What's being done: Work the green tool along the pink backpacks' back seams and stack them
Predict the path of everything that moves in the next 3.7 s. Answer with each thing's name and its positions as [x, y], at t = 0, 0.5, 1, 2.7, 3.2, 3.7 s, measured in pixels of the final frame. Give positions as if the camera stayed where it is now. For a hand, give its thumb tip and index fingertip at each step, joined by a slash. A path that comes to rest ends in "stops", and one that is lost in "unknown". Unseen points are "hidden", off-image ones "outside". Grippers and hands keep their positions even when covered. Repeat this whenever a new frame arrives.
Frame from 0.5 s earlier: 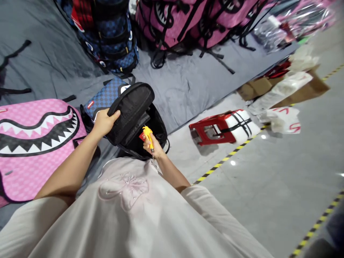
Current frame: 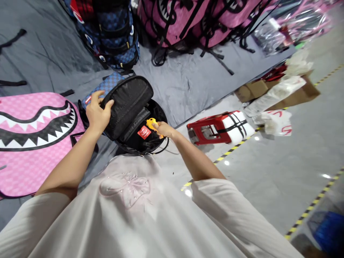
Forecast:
blue checkered shark backpack: [126, 113] [123, 115] [122, 116] hidden [118, 117] [116, 118]
yellow-orange hand tool: [154, 127] [150, 126] [148, 126] hidden [146, 108] [164, 121]
left hand: [110, 103]/[103, 92] [123, 118]/[112, 105] [119, 118]/[111, 108] unknown
right hand: [148, 124]/[152, 128] [147, 123]/[149, 130] [147, 121]/[144, 129] unknown

